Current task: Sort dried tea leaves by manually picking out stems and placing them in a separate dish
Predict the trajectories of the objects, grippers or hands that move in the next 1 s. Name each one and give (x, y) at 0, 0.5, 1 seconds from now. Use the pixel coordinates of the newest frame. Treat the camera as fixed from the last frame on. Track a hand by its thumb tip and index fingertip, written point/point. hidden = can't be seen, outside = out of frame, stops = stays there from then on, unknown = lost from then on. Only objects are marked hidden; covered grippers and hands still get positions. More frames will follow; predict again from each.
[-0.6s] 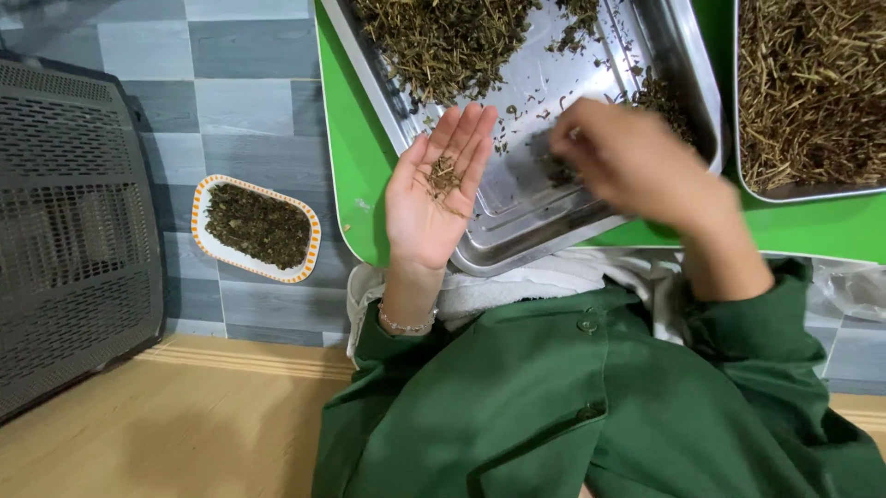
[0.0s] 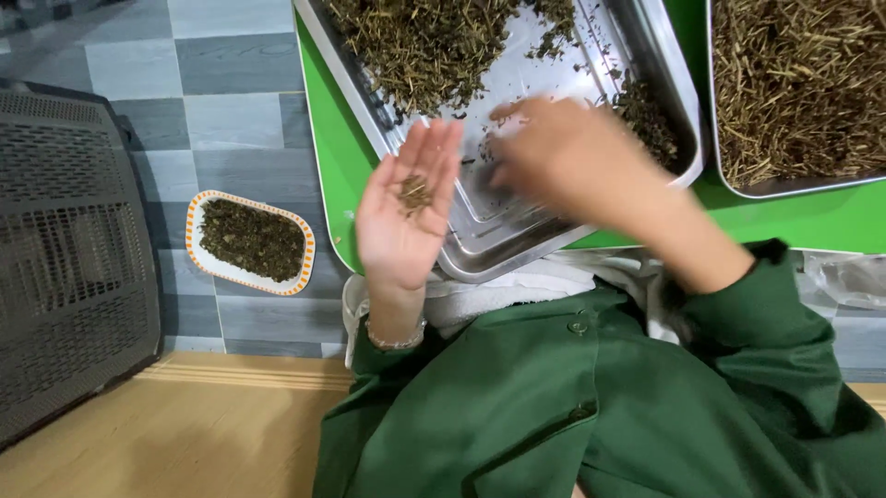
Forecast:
left hand: (390, 155)/(421, 125) (382, 159)/(409, 125) (373, 163)/(396, 130)
right hand: (486, 176)/(499, 168) (500, 254)/(533, 156) (493, 235)/(537, 137)

